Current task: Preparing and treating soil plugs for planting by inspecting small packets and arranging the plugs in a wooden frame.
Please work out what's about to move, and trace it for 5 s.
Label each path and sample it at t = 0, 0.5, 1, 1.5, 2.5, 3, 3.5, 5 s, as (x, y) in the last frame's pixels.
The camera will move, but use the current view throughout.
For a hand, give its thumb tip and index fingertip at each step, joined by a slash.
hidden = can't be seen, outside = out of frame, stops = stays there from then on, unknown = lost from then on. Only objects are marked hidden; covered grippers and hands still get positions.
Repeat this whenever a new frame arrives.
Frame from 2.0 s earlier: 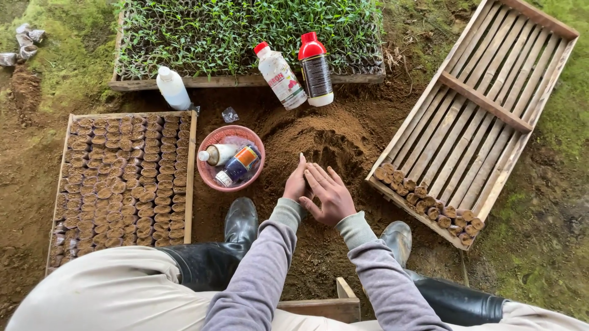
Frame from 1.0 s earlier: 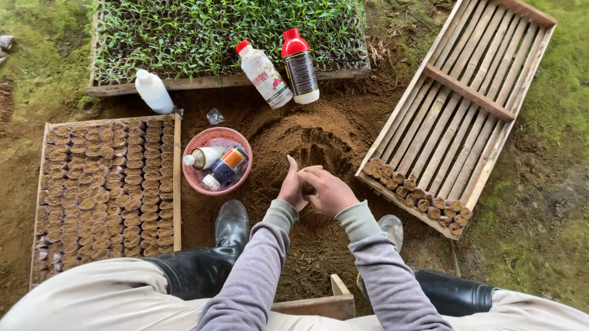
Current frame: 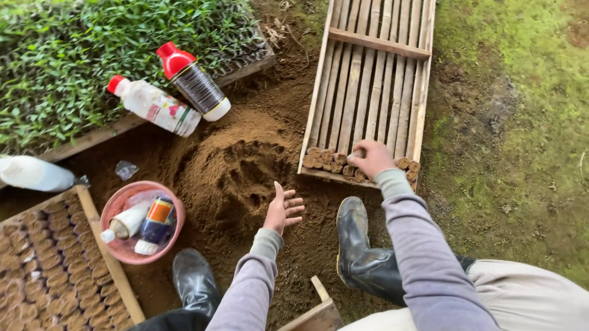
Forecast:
small brown soil plug: (358, 154) (386, 156) (382, 158) (382, 158) hidden hidden hidden hidden
left hand: (276, 181)/(294, 192) (294, 176)/(304, 188) (297, 177)/(304, 188) (296, 181)/(301, 190) (256, 198)/(255, 201) (224, 213)/(203, 213) (226, 193)/(221, 203) (222, 205)/(214, 200)
right hand: (350, 163)/(352, 154) (386, 155)/(388, 150) (381, 157)/(385, 154) (381, 158)/(382, 153) (271, 200)/(274, 182) (284, 203)/(296, 199) (256, 193)/(268, 198) (242, 203)/(255, 180)

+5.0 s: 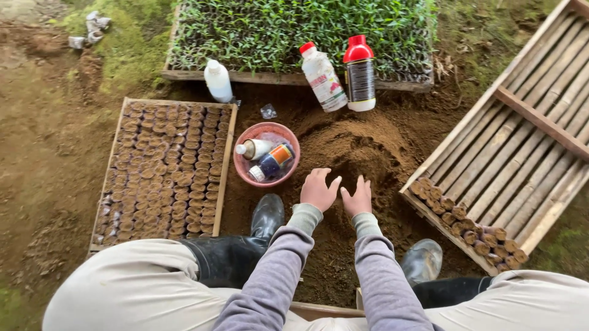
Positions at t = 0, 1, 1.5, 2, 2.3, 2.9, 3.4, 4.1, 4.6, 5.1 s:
small clear plastic packet: hidden hidden hidden hidden hidden (284, 162) (304, 159) (361, 182) (364, 185) (358, 185)
left hand: (338, 177)/(329, 171) (309, 179)/(291, 169) (313, 182)/(291, 160) (318, 175)/(294, 162) (317, 180)/(294, 164) (284, 165)/(280, 161) (305, 159)/(301, 157) (341, 191)/(340, 190) (360, 178)/(352, 177) (358, 182)/(355, 175)
right hand: (343, 188)/(361, 176) (343, 193)/(360, 185) (349, 193)/(361, 187) (349, 194)/(360, 189) (349, 195)/(360, 190) (350, 194)/(360, 189) (357, 181)/(369, 173) (366, 183)/(374, 175) (363, 184)/(373, 175) (358, 190)/(362, 172)

